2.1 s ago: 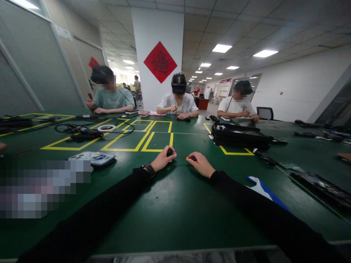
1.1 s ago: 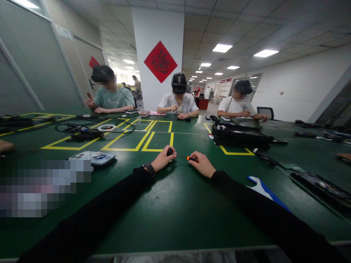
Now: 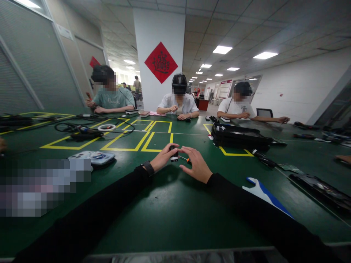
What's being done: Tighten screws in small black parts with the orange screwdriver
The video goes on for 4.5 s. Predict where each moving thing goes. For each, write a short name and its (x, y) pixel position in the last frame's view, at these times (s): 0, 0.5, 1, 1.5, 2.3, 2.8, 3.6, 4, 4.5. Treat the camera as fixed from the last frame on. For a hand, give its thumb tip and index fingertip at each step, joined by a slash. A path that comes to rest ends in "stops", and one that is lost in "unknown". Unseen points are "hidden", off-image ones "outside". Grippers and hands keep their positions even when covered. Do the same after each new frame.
small black part with white label: (174, 154) (182, 161) (229, 151) (242, 153) hidden hidden hidden hidden hidden
small black part: hidden hidden hidden hidden hidden (179, 158) (169, 157) stops
left hand: (177, 149)/(180, 146) (185, 151)/(189, 145) (171, 161)/(170, 155) (174, 161)/(170, 161) (175, 162)/(174, 159) (183, 161)/(180, 156) (170, 160)/(172, 156) stops
right hand: (182, 166)/(182, 150) (181, 166)/(179, 156) (226, 152)/(228, 149) (241, 154)/(241, 149) (244, 148)/(246, 142) (181, 162)/(180, 161) (258, 152)/(258, 151) (257, 153)/(257, 152) (255, 154)/(256, 153)

